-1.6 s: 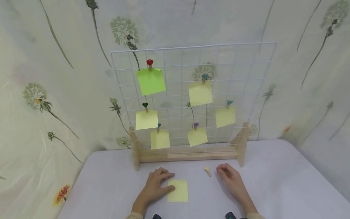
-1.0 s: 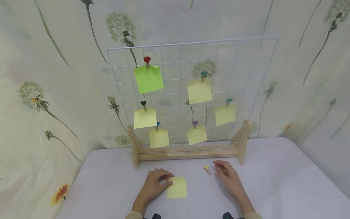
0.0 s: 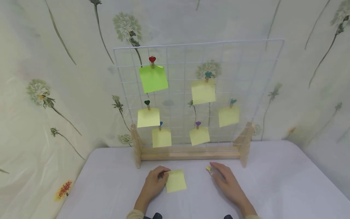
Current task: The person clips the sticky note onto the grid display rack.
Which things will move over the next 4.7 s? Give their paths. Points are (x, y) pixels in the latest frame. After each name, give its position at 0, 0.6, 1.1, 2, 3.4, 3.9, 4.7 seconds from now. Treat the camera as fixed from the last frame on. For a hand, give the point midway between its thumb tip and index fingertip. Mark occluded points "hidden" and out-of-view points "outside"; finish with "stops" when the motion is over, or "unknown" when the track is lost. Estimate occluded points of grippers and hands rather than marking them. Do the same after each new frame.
pale yellow sticky note: (176, 181) (173, 178) (172, 172) (172, 171) (183, 156) (182, 138) (180, 126)
left hand: (177, 170) (174, 166) (172, 162) (174, 160) (185, 142) (182, 126) (179, 117)

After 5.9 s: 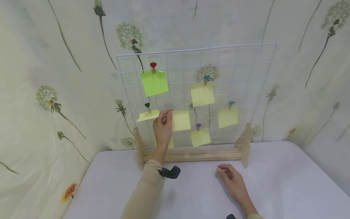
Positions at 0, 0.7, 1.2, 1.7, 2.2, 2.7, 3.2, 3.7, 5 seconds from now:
small wooden clothespin with yellow heart: (218, 169) (220, 168) (219, 163) (211, 146) (205, 131) (199, 125) (197, 117) (192, 112) (184, 109)
right hand: (223, 166) (227, 163) (225, 158) (217, 144) (213, 130) (206, 123) (204, 116) (199, 112) (191, 106)

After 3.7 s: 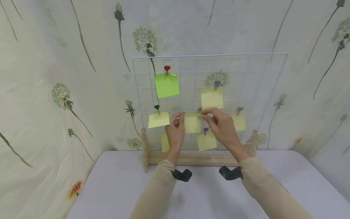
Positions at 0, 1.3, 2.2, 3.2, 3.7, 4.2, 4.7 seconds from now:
small wooden clothespin with yellow heart: (201, 116) (193, 112) (193, 110) stops
right hand: (208, 115) (200, 110) (199, 109) (199, 109) (198, 109) stops

